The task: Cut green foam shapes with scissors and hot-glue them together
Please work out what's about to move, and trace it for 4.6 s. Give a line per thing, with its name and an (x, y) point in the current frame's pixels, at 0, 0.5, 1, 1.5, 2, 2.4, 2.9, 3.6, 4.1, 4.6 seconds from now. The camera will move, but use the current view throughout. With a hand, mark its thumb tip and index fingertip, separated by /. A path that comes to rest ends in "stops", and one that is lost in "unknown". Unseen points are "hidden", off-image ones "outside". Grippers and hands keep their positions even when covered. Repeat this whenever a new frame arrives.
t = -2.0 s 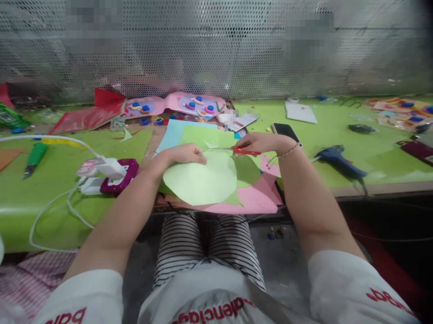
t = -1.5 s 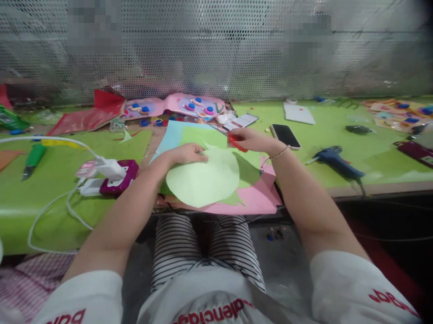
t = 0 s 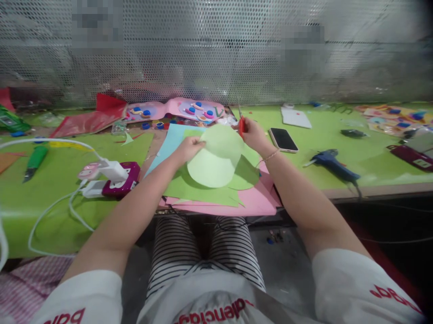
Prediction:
red-handled scissors: (241, 119) (243, 119) (237, 134) (234, 140) (232, 142) (232, 141) (231, 141) (232, 142) (233, 142) (235, 141)
pale green oval cutout: (216, 156) (213, 139) (203, 162) (203, 166) stops
left hand: (208, 145)/(206, 147) (200, 139)/(201, 133) (201, 142)/(201, 142) (206, 145)/(202, 148) (205, 144)/(200, 148) (206, 145)/(202, 148) stops
right hand: (231, 134)/(237, 129) (229, 133)/(236, 128) (236, 140)/(241, 140) (233, 146)/(237, 147) (233, 147)/(241, 148) (232, 147)/(240, 147) (231, 147)/(236, 148) (232, 148)/(240, 149) stops

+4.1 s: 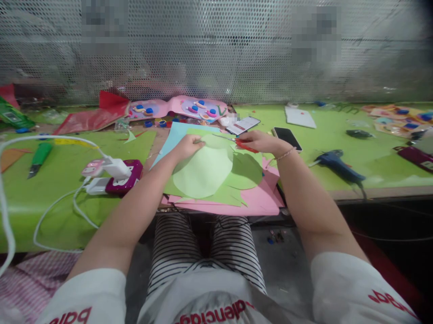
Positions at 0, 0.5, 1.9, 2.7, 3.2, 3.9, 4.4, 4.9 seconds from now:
red-handled scissors: (236, 141) (239, 140) (234, 145) (233, 147) (247, 120) (246, 125) (251, 122) (290, 103)
pale green oval cutout: (204, 167) (204, 167) (201, 173) (201, 174) (211, 153) (217, 124) (221, 117) (258, 86)
left hand: (208, 145)/(201, 148) (210, 146)/(203, 147) (213, 153)/(208, 149) (212, 154)/(209, 150) (203, 133)/(204, 130) (201, 133)/(201, 128) (201, 138)/(199, 138) (190, 140)/(187, 138)
right hand: (236, 146)/(243, 149) (238, 146)/(242, 147) (235, 153)/(238, 152) (234, 153)/(240, 155) (243, 125)/(248, 129) (233, 130)/(238, 124) (237, 123)/(240, 120) (270, 102)/(271, 103)

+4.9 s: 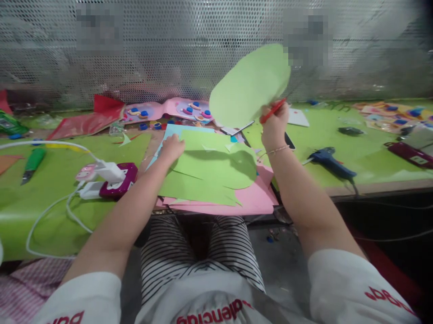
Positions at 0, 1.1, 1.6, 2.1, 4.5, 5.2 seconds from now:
red-handled scissors: (281, 103) (263, 117) (265, 108) (234, 128) (239, 126) (235, 135)
pale green oval cutout: (250, 87) (233, 113) (233, 120) (215, 146) hidden hidden
large green sheet: (207, 168) (209, 155) (212, 159) (210, 173) (208, 170) (203, 161)
left hand: (185, 142)/(182, 139) (178, 133)/(181, 134) (179, 126)/(180, 133) (177, 130)/(176, 140) (183, 143)/(180, 137) (169, 132)/(169, 132)
right hand: (262, 103)/(263, 104) (249, 119)/(256, 119) (247, 115)/(250, 118) (228, 137)/(233, 134) (226, 137)/(235, 131) (227, 139)/(233, 141)

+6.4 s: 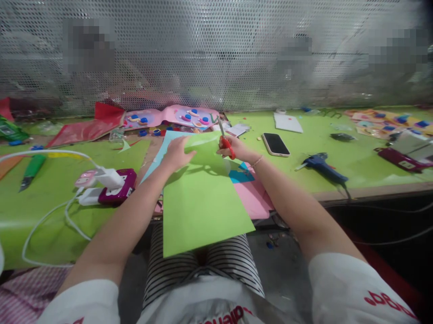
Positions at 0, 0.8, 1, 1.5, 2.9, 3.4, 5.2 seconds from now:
red-handled scissors: (224, 139) (228, 149) (228, 149) (228, 150) (227, 150) (226, 150) (226, 155)
large green sheet: (202, 192) (210, 190) (210, 190) (211, 190) (212, 195) (211, 197) (208, 210)
left hand: (194, 152)/(193, 137) (191, 146)/(189, 152) (191, 146)/(188, 152) (191, 147)/(189, 153) (194, 147)/(189, 152) (195, 148)/(187, 153) (201, 156)/(196, 160)
right hand: (216, 156)/(222, 146) (224, 156)/(233, 155) (222, 156)/(233, 156) (221, 156)/(233, 157) (221, 156)/(232, 158) (221, 159)/(232, 158) (224, 164)/(232, 162)

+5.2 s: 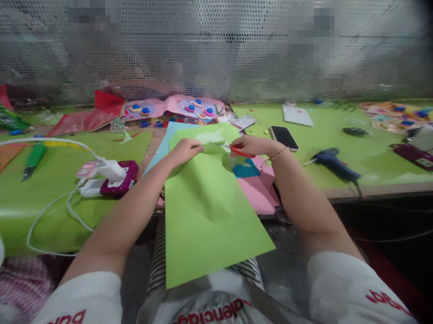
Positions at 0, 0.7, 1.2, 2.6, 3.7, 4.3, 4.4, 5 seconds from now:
red-handled scissors: (231, 148) (231, 150) (233, 137) (231, 141) stops
large green sheet: (210, 204) (210, 207) (220, 188) (223, 180) (223, 181) (223, 182) (223, 182) (216, 200)
left hand: (205, 149)/(200, 154) (206, 150)/(202, 155) (199, 141)/(192, 149) (194, 137)/(188, 144) (196, 137)/(188, 144) (197, 137)/(189, 145) (196, 137)/(189, 145) (203, 147)/(198, 151)
right hand: (228, 158)/(237, 155) (228, 158)/(236, 156) (227, 143)/(239, 145) (224, 146)/(238, 149) (226, 144)/(237, 147) (225, 146)/(236, 149) (225, 146)/(236, 149) (228, 145)/(234, 144)

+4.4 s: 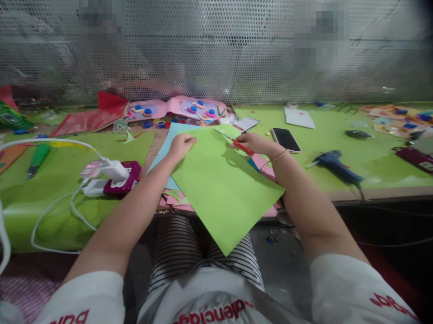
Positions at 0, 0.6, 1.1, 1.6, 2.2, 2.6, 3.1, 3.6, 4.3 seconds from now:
large green sheet: (225, 184) (217, 201) (213, 204) stops
left hand: (198, 138)/(191, 146) (205, 148)/(200, 152) (208, 151)/(202, 155) (206, 152)/(202, 155) stops

